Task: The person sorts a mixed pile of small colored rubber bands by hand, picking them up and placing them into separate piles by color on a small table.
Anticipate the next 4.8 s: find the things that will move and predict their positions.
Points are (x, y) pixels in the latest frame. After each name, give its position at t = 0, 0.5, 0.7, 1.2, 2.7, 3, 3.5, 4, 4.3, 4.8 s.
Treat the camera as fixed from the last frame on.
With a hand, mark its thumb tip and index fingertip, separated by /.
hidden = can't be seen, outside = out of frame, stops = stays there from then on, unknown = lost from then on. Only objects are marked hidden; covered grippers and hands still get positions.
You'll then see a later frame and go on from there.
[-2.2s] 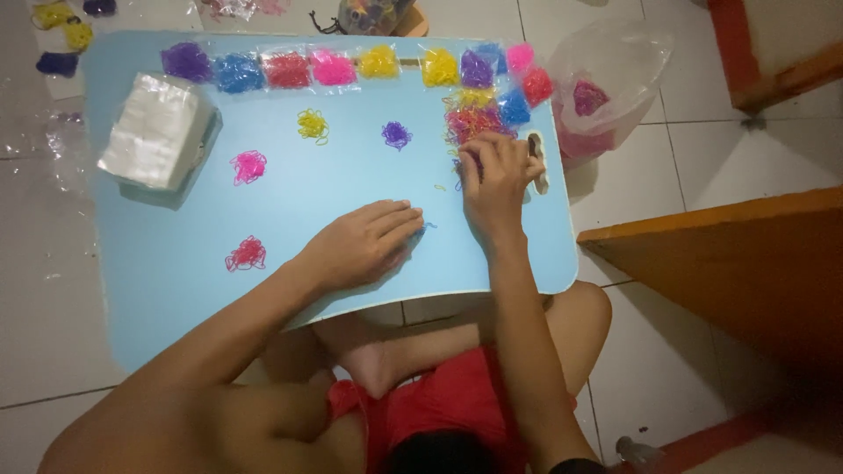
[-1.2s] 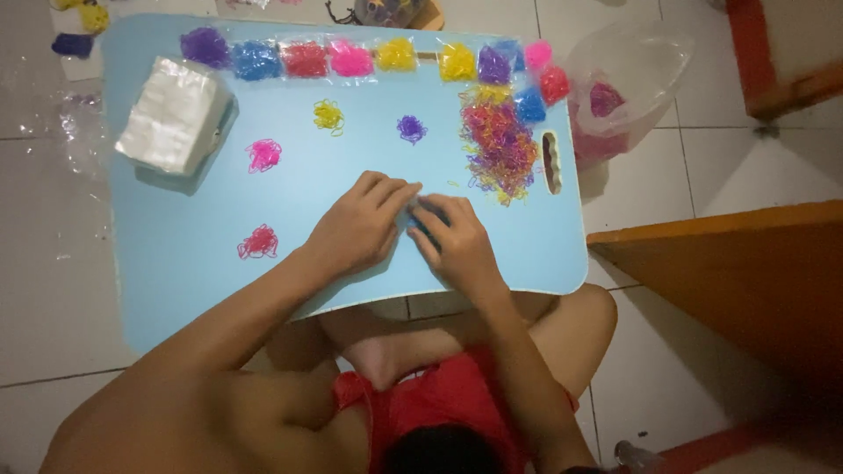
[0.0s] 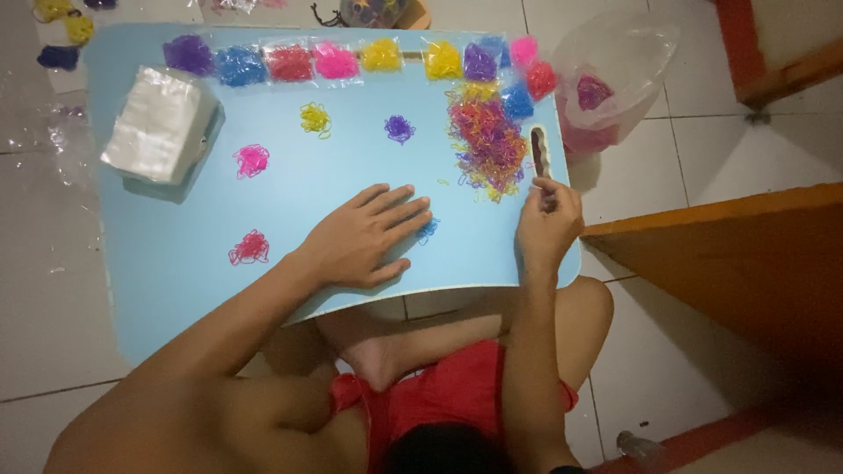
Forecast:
red rubber band: hidden (512, 181) (515, 180) (514, 182) (332, 164) (251, 217) hidden hidden hidden hidden
left hand: (406, 263)/(430, 215) (407, 264)/(429, 216) (407, 264)/(427, 215) (408, 264)/(428, 216) (324, 169)/(327, 169) (241, 227)/(242, 210) (258, 251)/(260, 216) (267, 250)/(270, 244) (269, 253)/(266, 247) (337, 206)/(334, 196)
right hand: (534, 192)/(533, 183) (514, 185)/(514, 179) (516, 185)/(517, 182) (518, 183)/(514, 184) (434, 207)/(433, 196) (431, 214)/(436, 199) (431, 207)/(429, 200) (477, 179)/(476, 172) (500, 121)/(495, 112) (474, 123)/(480, 107)

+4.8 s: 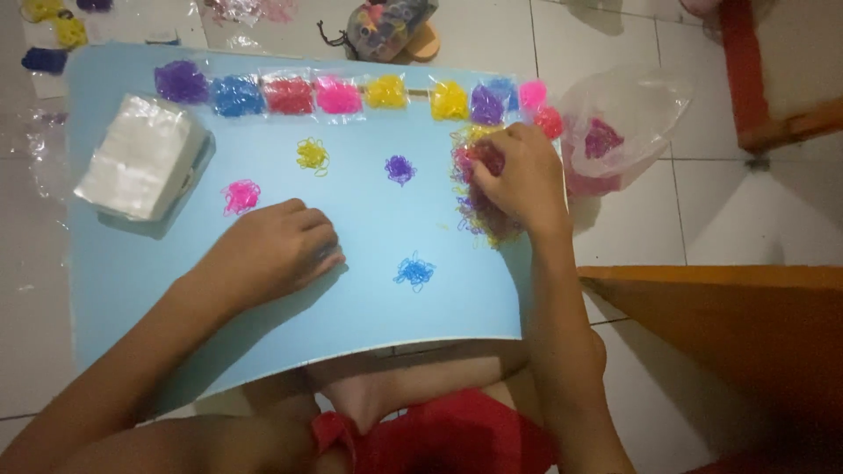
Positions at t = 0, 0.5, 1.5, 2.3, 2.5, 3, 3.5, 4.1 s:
pink rubber band: hidden hidden hidden (456, 152) (435, 167) (375, 225) (239, 181) hidden
left hand: (331, 254)/(329, 243) (362, 240)/(350, 235) (358, 251)/(353, 238) (357, 251)/(352, 233) (361, 253)/(354, 231) (368, 230)/(371, 218) (224, 177)/(227, 179) (251, 198)/(259, 184)
right hand: (477, 167)/(483, 152) (461, 161)/(469, 141) (461, 151)/(464, 152) (457, 156)/(458, 158) (434, 169)/(436, 169) (371, 222)/(371, 225) (444, 159)/(445, 153) (452, 186)/(453, 183)

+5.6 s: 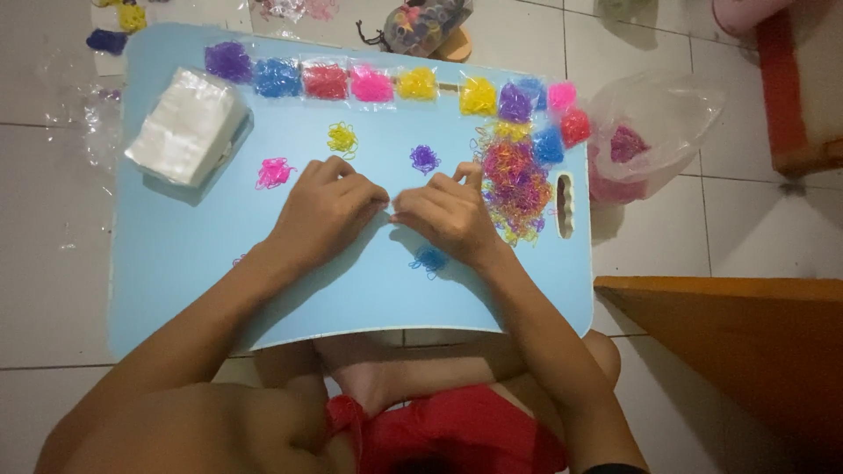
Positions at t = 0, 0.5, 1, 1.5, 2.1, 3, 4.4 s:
yellow rubber band: (390, 211) (342, 144) hidden hidden hidden hidden hidden
left hand: (379, 191)/(379, 195) (339, 150)/(338, 153) (337, 156)/(337, 150) (342, 160)/(340, 157) (391, 207)/(395, 200) stops
right hand: (388, 204)/(396, 205) (454, 154)/(461, 147) (486, 151)/(489, 146) (481, 152)/(484, 151) (491, 153)/(490, 149) (480, 157)/(472, 155) (468, 167)/(461, 162)

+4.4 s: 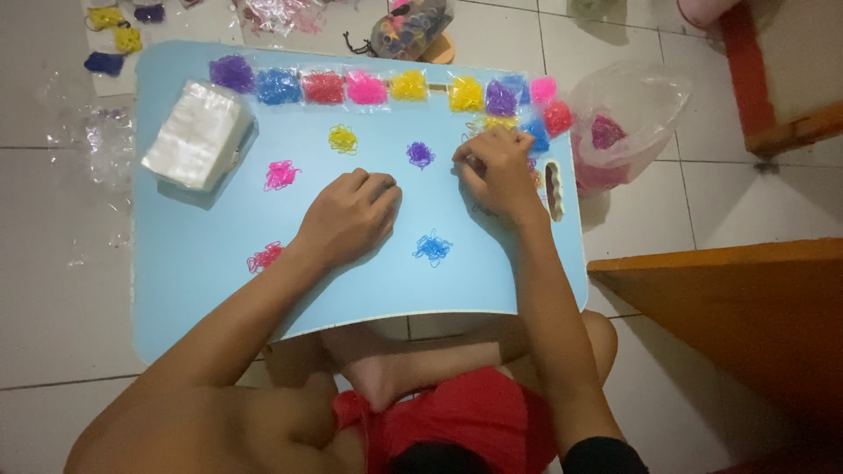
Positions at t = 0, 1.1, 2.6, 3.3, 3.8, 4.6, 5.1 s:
purple rubber band: (456, 161) (422, 155) hidden hidden hidden hidden hidden
right hand: (461, 162)/(455, 157) (440, 177)/(421, 155) (498, 157)/(495, 153) (533, 221)/(537, 213) (537, 216)/(537, 205) (536, 196)/(537, 187) (519, 164)/(520, 156)

